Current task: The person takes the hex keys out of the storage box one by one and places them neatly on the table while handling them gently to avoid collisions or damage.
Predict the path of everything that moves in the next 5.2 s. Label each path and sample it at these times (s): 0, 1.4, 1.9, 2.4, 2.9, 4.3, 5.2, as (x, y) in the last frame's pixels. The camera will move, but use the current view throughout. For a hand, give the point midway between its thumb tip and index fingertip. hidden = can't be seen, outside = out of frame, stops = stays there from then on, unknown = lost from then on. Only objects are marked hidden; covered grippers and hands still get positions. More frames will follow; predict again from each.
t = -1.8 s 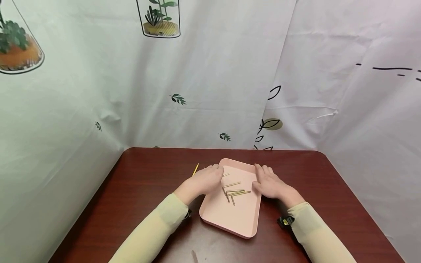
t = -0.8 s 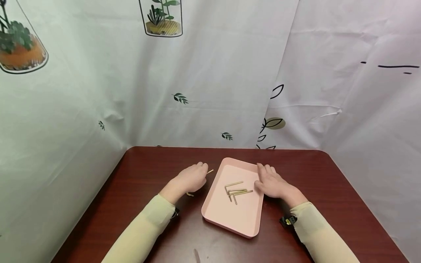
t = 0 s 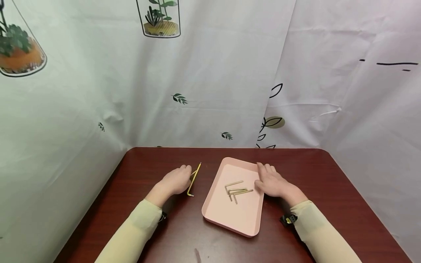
small brass hex key: (193, 173) (182, 175) (183, 174) (184, 174) (184, 173) hidden hidden
left hand: (183, 180) (175, 180) (176, 178) (176, 180) (177, 179) (178, 178) (196, 173)

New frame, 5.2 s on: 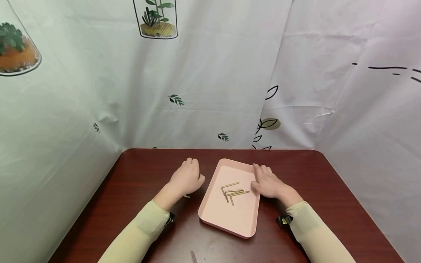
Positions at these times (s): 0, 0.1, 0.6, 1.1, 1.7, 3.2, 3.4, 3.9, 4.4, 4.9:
left hand: (193, 175) (195, 175) (206, 176) (213, 180) (221, 183) (224, 188) (224, 189) (226, 189) (225, 187) (225, 186)

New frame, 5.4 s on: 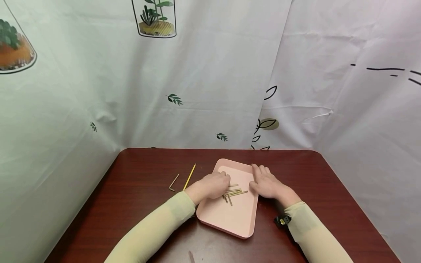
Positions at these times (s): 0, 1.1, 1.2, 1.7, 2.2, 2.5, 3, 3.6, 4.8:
medium brass hex key: (233, 185) (234, 183) (233, 183) (231, 180) (227, 177) (221, 176) (213, 172) (200, 172) (175, 172)
left hand: (223, 186) (226, 185) (225, 185) (222, 183) (216, 181) (211, 178) (201, 179) (188, 178) (163, 180)

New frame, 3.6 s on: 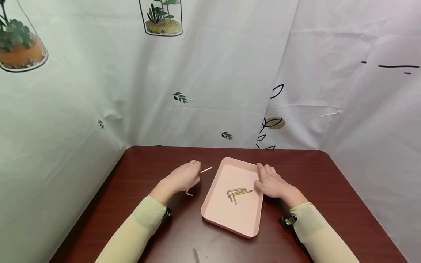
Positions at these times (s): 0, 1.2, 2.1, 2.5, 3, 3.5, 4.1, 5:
medium brass hex key: (205, 171) (180, 170) (169, 173) (170, 174) (170, 174) (171, 174) (168, 177) (168, 177)
left hand: (193, 176) (168, 178) (160, 179) (160, 179) (161, 180) (161, 182) (163, 171) (185, 171)

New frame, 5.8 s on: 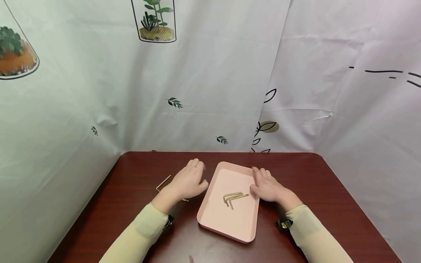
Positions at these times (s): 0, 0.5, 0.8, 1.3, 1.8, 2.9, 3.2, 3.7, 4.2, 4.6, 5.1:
left hand: (200, 178) (209, 182) (214, 184) (219, 190) (221, 193) (222, 195) (223, 197) (224, 198) stops

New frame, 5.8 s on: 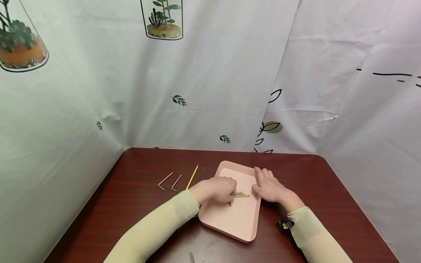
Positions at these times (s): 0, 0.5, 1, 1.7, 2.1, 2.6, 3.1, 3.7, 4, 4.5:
brass hex key: (237, 193) (238, 193) (237, 192) (237, 190) (236, 185) (232, 181) (225, 178) (216, 174) (208, 175) (195, 171)
left hand: (229, 197) (228, 197) (228, 197) (229, 194) (228, 188) (223, 186) (216, 181) (206, 179) (196, 179) (183, 177)

